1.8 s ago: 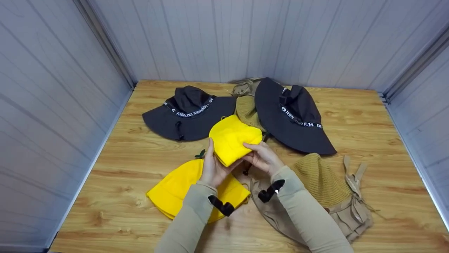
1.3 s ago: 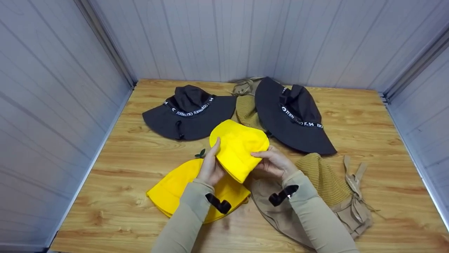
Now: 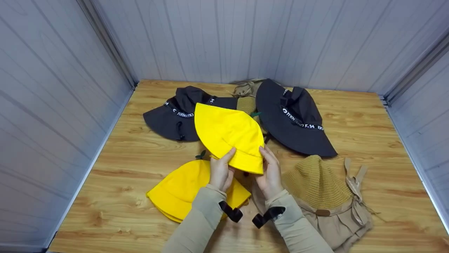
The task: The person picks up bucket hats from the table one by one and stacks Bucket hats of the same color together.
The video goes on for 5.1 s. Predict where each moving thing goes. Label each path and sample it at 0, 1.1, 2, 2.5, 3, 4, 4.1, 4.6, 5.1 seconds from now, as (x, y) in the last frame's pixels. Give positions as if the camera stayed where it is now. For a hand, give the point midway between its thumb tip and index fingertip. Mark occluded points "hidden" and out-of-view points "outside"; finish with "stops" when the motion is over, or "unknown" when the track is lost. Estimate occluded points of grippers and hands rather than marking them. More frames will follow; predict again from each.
yellow bucket hat: (230, 137) (236, 140) (242, 143) (242, 144) (247, 146) (241, 156) (239, 157) (226, 163) (212, 176)
left hand: (229, 141) (228, 140) (230, 145) (230, 146) (225, 145) (208, 154) (206, 154) (190, 158) (177, 165)
right hand: (257, 143) (264, 144) (275, 144) (278, 145) (279, 146) (274, 148) (272, 149) (260, 156) (243, 170)

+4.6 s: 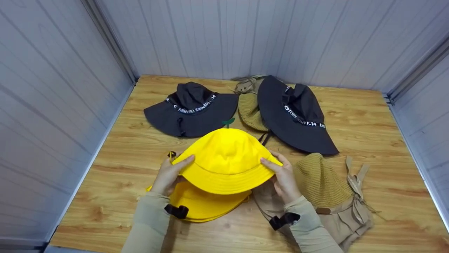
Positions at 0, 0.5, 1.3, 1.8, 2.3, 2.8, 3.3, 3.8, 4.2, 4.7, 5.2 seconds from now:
yellow bucket hat: (227, 160) (212, 173) (200, 186) (199, 186) (197, 185) stops
left hand: (191, 154) (177, 161) (167, 175) (165, 173) (164, 169) (164, 168) (165, 168) (174, 159) (201, 156) (217, 165) (220, 168)
right hand: (261, 154) (244, 167) (229, 183) (228, 181) (225, 183) (226, 184) (226, 185) (228, 180) (240, 157) (257, 133) (261, 126)

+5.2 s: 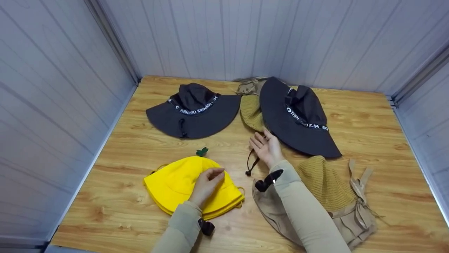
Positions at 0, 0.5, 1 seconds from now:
right hand: (263, 128) (267, 127) (270, 120)

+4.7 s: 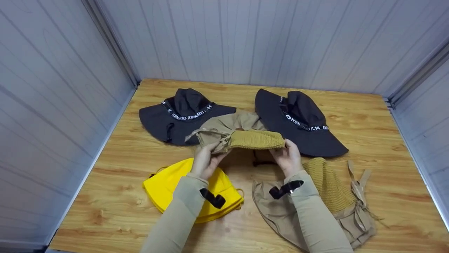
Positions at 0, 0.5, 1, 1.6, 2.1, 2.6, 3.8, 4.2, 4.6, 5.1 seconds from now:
khaki bucket hat with woven crown: (236, 131) (237, 139) (244, 149) (249, 149) (253, 151) (252, 157) (244, 153) (241, 150) (242, 150) (247, 153)
left hand: (218, 137) (223, 148) (246, 165) (246, 163) (229, 149) (215, 142) (218, 148) (217, 147) (218, 145) (204, 141)
right hand: (278, 138) (281, 147) (253, 154) (253, 154) (259, 155) (268, 163) (278, 151) (279, 147) (279, 149) (286, 150)

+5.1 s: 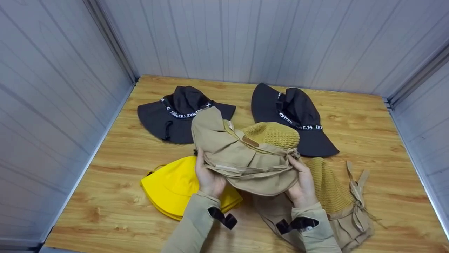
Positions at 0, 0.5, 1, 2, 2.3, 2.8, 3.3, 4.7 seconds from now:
khaki bucket hat with woven crown: (246, 152) (251, 156) (255, 161) (273, 177) (283, 180) (303, 189) (325, 199) (314, 204)
left hand: (203, 139) (205, 138) (202, 134) (220, 156) (234, 156) (250, 161) (266, 176) (255, 172)
right hand: (286, 149) (295, 155) (300, 161) (318, 168) (328, 171) (355, 179) (374, 187) unknown

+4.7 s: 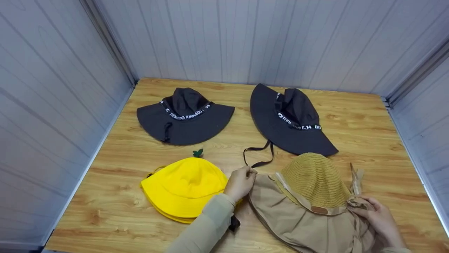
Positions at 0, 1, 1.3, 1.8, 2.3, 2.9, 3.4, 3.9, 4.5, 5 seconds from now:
left hand: (254, 173) (274, 186) (275, 190) (276, 191) (273, 194) stops

